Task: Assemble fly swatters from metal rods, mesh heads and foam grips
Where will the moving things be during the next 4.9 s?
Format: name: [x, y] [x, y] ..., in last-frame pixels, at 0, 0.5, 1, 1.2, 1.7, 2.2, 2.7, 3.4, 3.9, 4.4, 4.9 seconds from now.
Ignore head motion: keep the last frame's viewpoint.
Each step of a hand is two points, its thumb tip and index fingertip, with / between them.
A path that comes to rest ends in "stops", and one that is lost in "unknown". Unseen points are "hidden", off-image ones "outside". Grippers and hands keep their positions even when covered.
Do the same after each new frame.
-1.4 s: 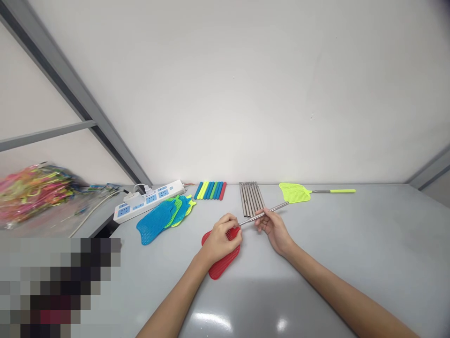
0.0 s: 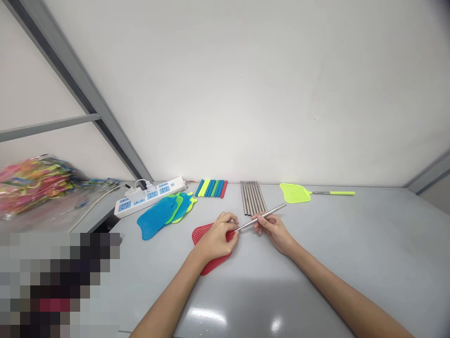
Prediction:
red mesh swatter head: [211, 249] [209, 245] [208, 243] [208, 241] [203, 237] [200, 235] [214, 237] [228, 227] [231, 221] [230, 220] [230, 215]
telescopic metal rod: [262, 218] [262, 219] [262, 221] [262, 221] [262, 228] [260, 230] [265, 224] [279, 215] stops
left hand: [237, 234]/[241, 238] [236, 234]/[245, 234] [236, 236]/[247, 231] [241, 235]/[246, 230] [244, 235]/[245, 233] [242, 230]/[243, 222] [227, 213]/[235, 211] [215, 206]/[221, 205] [213, 207]/[217, 215] stops
right hand: [258, 217]/[252, 219] [259, 221]/[253, 221] [259, 223]/[253, 221] [259, 223]/[253, 222] [256, 231]/[251, 230] [253, 233]/[248, 232] [261, 223]/[258, 226] [278, 211]/[276, 216] [282, 207]/[279, 213] [283, 204]/[273, 209] [284, 203]/[272, 206]

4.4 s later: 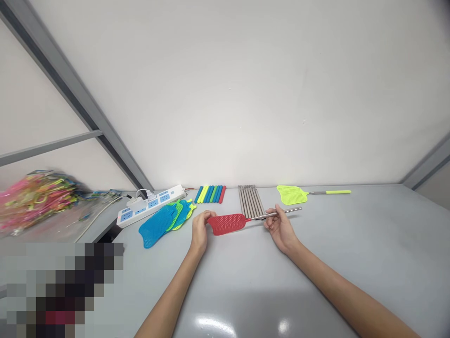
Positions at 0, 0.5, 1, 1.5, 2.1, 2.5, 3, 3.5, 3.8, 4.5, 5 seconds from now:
red mesh swatter head: [227, 224] [227, 219] [228, 223] [227, 227] [228, 231] [229, 233] [232, 235] [231, 231] [226, 228] [225, 228] [224, 232]
telescopic metal rod: [275, 214] [275, 215] [275, 215] [276, 217] [279, 221] [279, 222] [281, 223] [279, 220] [273, 216] [273, 219] [273, 221]
left hand: [209, 214]/[216, 220] [211, 215]/[217, 220] [212, 216]/[213, 223] [223, 215]/[229, 215] [225, 217]/[231, 222] [228, 219]/[232, 224] [232, 221]/[235, 226] [229, 217]/[234, 222] [224, 215]/[229, 218] stops
right hand: [278, 206]/[269, 211] [279, 205]/[268, 209] [279, 205]/[267, 208] [276, 207]/[268, 214] [269, 212]/[263, 220] [268, 214]/[263, 222] [268, 213]/[264, 223] [267, 212]/[263, 220] [277, 207]/[272, 214] [280, 206]/[277, 215] [279, 209]/[278, 227]

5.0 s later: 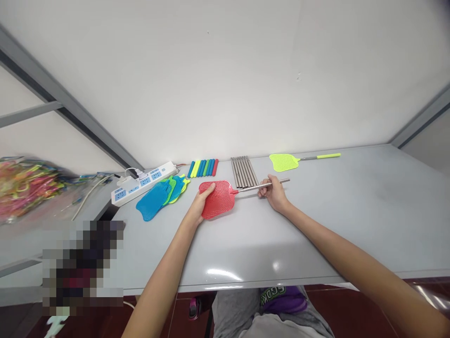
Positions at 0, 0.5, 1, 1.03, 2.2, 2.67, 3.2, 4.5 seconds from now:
red mesh swatter head: [217, 200] [216, 198] [214, 199] [214, 199] [254, 241] [259, 243] [261, 241] [293, 245]
red foam grip: [215, 167] [215, 167] [215, 167] [215, 167] [215, 167] [217, 167] [224, 171] [218, 173]
left hand: [215, 186]/[220, 188] [214, 186]/[220, 187] [213, 186]/[219, 188] [213, 186]/[219, 188] [221, 182]/[218, 173] [225, 184]/[221, 174] [228, 188]/[230, 183] [216, 180]/[216, 173]
right hand: [269, 175]/[268, 191] [266, 176]/[267, 192] [265, 177]/[265, 194] [265, 177]/[265, 193] [263, 180]/[271, 192] [263, 178]/[271, 191] [267, 173]/[268, 188] [258, 186]/[247, 180]

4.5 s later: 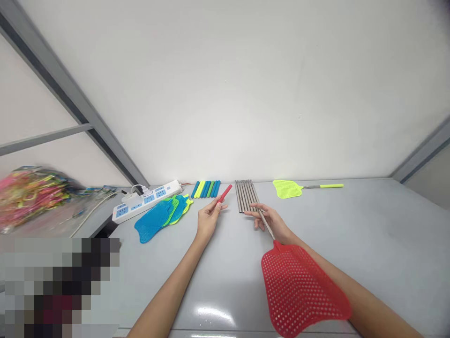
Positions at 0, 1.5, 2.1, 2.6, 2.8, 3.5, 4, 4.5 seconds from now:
red mesh swatter head: [301, 286] [329, 231] [322, 211] [311, 192] [306, 189] [292, 199] [288, 195] [292, 197]
telescopic metal rod: [264, 221] [272, 211] [272, 212] [271, 214] [269, 216] [267, 228] [266, 234] [266, 240]
red foam grip: [223, 195] [231, 204] [243, 213] [247, 226] [250, 229] [254, 240] [256, 247] [258, 250]
left hand: [222, 204]/[222, 197] [219, 203]/[225, 203] [231, 209]/[239, 211] [250, 231]/[253, 235] [253, 233]/[255, 240] [257, 243]/[254, 255] [257, 247]/[258, 261] [259, 253]/[262, 267]
right hand: [263, 214]/[252, 206] [260, 207]/[251, 202] [259, 210]/[250, 208] [258, 210]/[250, 217] [257, 211]/[249, 219] [280, 196]/[278, 205] [272, 200]/[277, 215] [273, 204]/[279, 225]

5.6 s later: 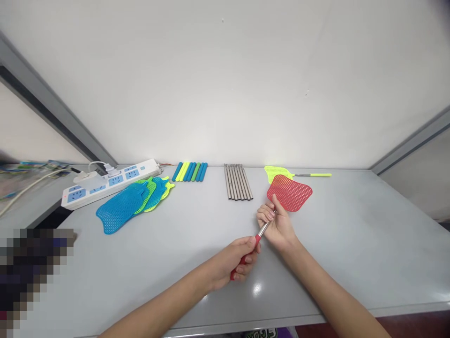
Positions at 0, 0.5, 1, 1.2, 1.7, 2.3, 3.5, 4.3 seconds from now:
red mesh swatter head: [289, 193] [285, 197] [286, 199] [284, 198] [278, 189] [186, 173] [166, 201] [166, 202]
telescopic metal rod: [262, 231] [259, 236] [259, 238] [259, 237] [253, 233] [228, 207] [225, 218] [230, 213]
red foam grip: [246, 256] [246, 259] [245, 258] [244, 261] [234, 268] [250, 226] [244, 224] [251, 218]
left hand: [255, 236]/[260, 252] [252, 235]/[254, 259] [254, 240]/[252, 256] [254, 240]/[254, 255] [250, 232]/[255, 240] [230, 207]/[230, 200] [198, 198]/[202, 207] [200, 197]/[209, 204]
right hand: [274, 196]/[276, 208] [271, 199]/[274, 216] [273, 200]/[274, 219] [269, 200]/[273, 218] [260, 204]/[255, 215] [252, 209]/[235, 215] [245, 219]/[245, 233] [257, 208]/[247, 213]

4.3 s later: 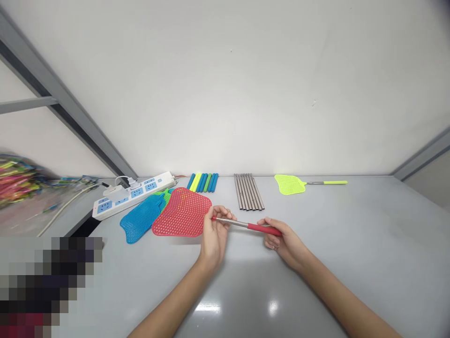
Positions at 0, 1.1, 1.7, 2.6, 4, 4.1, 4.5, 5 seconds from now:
red mesh swatter head: [184, 213] [208, 223] [218, 229] [219, 235] [219, 229] [218, 227] [213, 222] [207, 217]
telescopic metal rod: [243, 224] [269, 224] [280, 240] [282, 239] [283, 231] [284, 231] [283, 229] [281, 224]
red foam grip: [264, 229] [297, 227] [308, 246] [307, 243] [308, 235] [309, 234] [313, 233] [318, 228]
left hand: [214, 208]/[223, 215] [242, 217]/[236, 235] [253, 229]/[250, 249] [255, 232]/[253, 253] [253, 223]/[249, 246] [252, 222]/[247, 246] [247, 218]/[241, 240] [241, 213]/[234, 234]
right hand: [270, 219]/[260, 224] [274, 217]/[270, 224] [258, 231]/[259, 246] [257, 234]/[264, 249] [260, 227]/[267, 236] [261, 226]/[269, 236] [266, 223]/[273, 232] [271, 220]/[280, 229]

